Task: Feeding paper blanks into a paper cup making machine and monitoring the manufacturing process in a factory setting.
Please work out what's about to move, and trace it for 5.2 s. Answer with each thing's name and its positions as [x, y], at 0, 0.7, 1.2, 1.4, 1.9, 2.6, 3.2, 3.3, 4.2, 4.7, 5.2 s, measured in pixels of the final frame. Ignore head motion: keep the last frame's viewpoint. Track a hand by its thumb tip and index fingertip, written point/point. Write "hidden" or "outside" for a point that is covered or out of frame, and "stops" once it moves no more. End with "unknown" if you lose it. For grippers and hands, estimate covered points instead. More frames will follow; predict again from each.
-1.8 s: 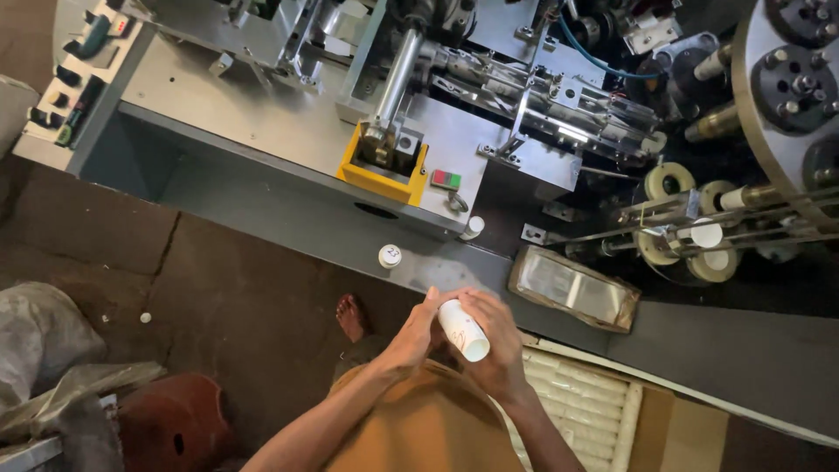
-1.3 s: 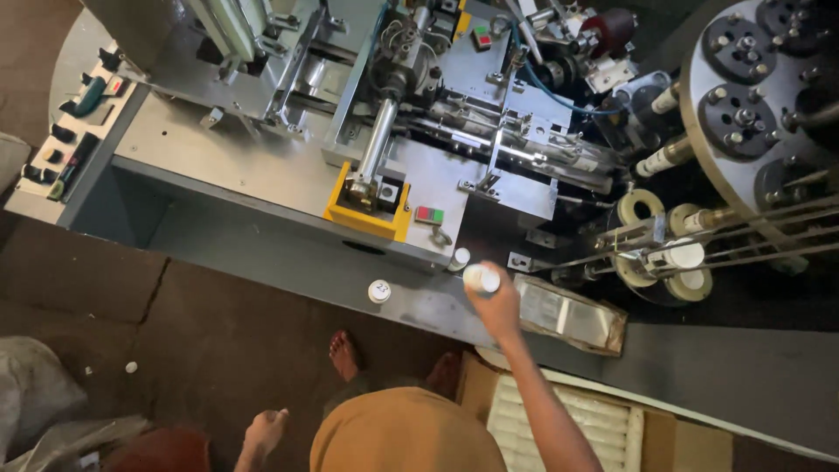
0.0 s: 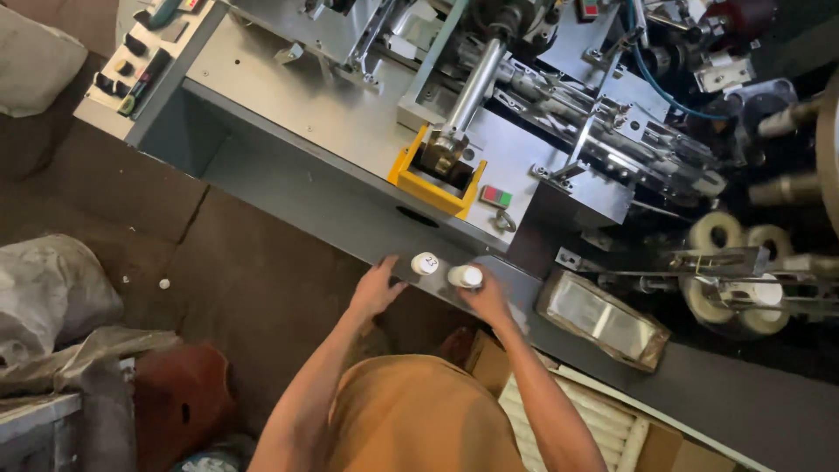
tall stack of white paper cups: [465, 277] [455, 283] [455, 283] [455, 283] [455, 283] [455, 283] [455, 283] [455, 283] [453, 281] [455, 292] [492, 306]
small stack of printed paper cups: [760, 291] [760, 291] [760, 291] [786, 305] outside [437, 336] [435, 334] [444, 338] [391, 322] [414, 335] [405, 333]
left hand: [404, 281]/[394, 252] [412, 304]/[400, 279] [366, 324]/[351, 314] [388, 325]/[380, 324] [398, 341]/[393, 328] [432, 332]/[439, 323] [431, 343]/[438, 322] [438, 342]/[445, 324] [388, 332]/[391, 308] [411, 345]/[414, 317] [403, 348]/[407, 318]
right hand: [458, 287]/[468, 265] [467, 318]/[483, 298] [774, 330]/outside [768, 314]/[838, 301] outside [501, 367]/[540, 334] [484, 352]/[489, 339] [469, 354]/[474, 339] [436, 285]/[455, 268] [444, 300]/[470, 278] [472, 307]/[495, 297]

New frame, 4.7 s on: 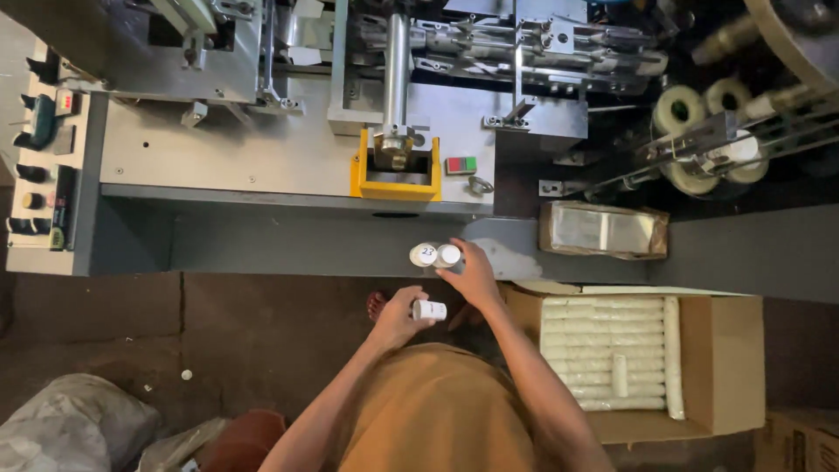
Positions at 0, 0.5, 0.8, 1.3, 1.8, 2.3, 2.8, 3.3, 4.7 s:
tall stack of white paper cups: [448, 256] [487, 255] [472, 264] [482, 260] [450, 252] stops
small stack of printed paper cups: [429, 311] [420, 313] [409, 317] [408, 320] [413, 311] [514, 268] [515, 100] stops
left hand: [430, 320]/[421, 294] [424, 327]/[415, 299] [412, 332]/[405, 308] [411, 332]/[406, 307] [407, 314]/[408, 302] [459, 303]/[462, 297] [465, 312]/[452, 297] [481, 330]/[466, 312] [473, 266]/[471, 287]
right hand: [441, 268]/[456, 237] [469, 264]/[486, 245] [464, 274]/[478, 253] [470, 269]/[483, 247] [453, 307]/[461, 289] [500, 282]/[511, 261] [543, 153]/[576, 114] [595, 223]/[594, 218] [497, 295]/[486, 289]

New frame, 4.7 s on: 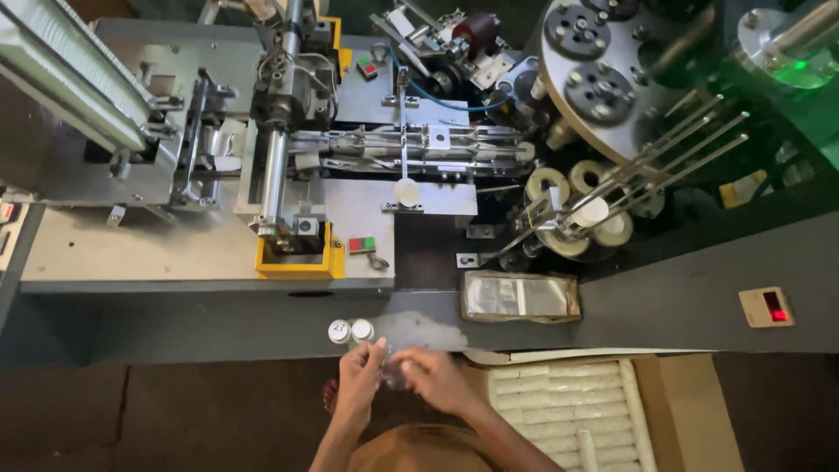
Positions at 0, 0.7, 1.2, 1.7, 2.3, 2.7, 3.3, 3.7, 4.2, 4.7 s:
tall stack of white paper cups: [362, 330] [362, 330] [370, 341] [374, 358] [459, 442] hidden hidden hidden hidden hidden
clear plastic sleeve: [391, 366] [377, 350] [375, 348] [375, 358] [450, 409] hidden hidden hidden hidden hidden
stack of white paper cups: [589, 214] [589, 214] [589, 214] [589, 214] [589, 214] [589, 214] [681, 133] [385, 299] [348, 357] [362, 199]
left hand: [381, 341]/[381, 362] [361, 350]/[364, 349] [356, 349]/[352, 351] [362, 385]/[366, 372] [409, 324]/[413, 325] [430, 394]/[433, 375] [378, 389]/[380, 376] [329, 370]/[317, 319] [295, 370]/[326, 357] [300, 416]/[301, 413]
right hand: [404, 368]/[394, 363] [386, 328]/[378, 331] [385, 343]/[384, 334] [379, 355]/[381, 347] [435, 413]/[449, 398] [489, 429]/[484, 424] [638, 168]/[736, 108] [397, 315]/[402, 276] [332, 381]/[331, 345] [344, 210]/[354, 182]

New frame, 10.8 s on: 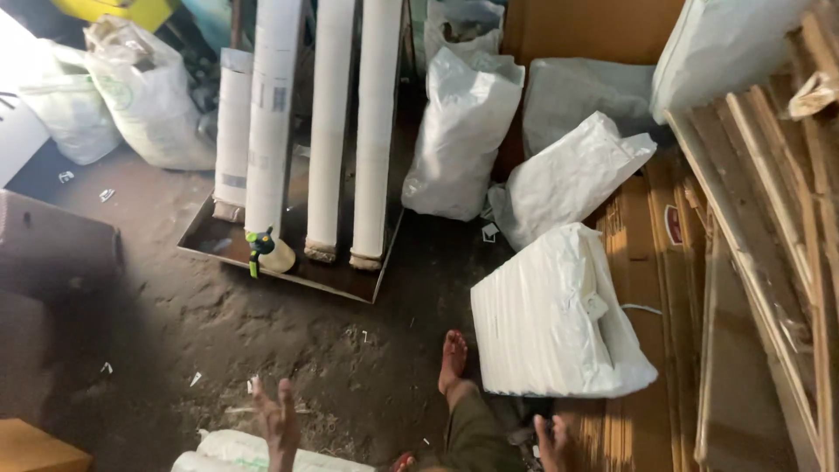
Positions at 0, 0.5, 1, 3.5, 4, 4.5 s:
brown cardboard core: hidden [386, 18] [386, 18] [560, 318] [454, 300] [492, 169]
bundle of printed paper blanks: hidden hidden hidden [389, 164] outside [436, 300]
right hand: [538, 416]/[549, 412] [522, 321]/[532, 315] [444, 300]/[441, 302] [560, 337]/[567, 320] [468, 313]/[469, 285] [555, 450]/[573, 448]

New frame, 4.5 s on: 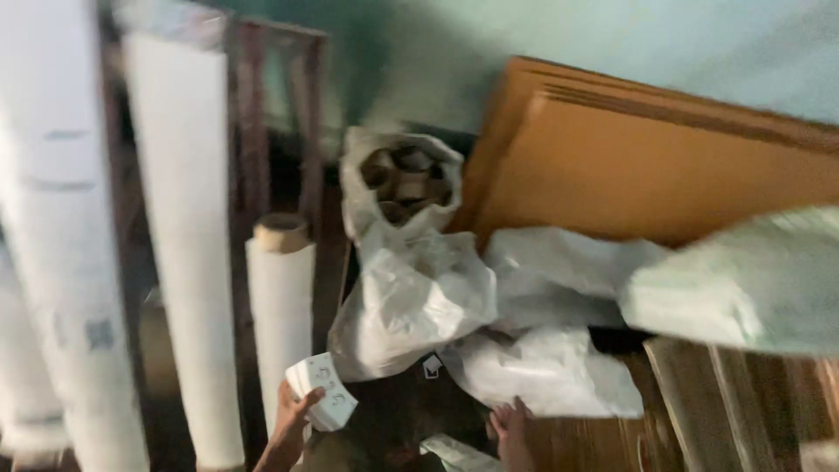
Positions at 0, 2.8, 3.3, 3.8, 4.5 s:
bundle of printed paper blanks: [321, 391] hidden hidden outside hidden

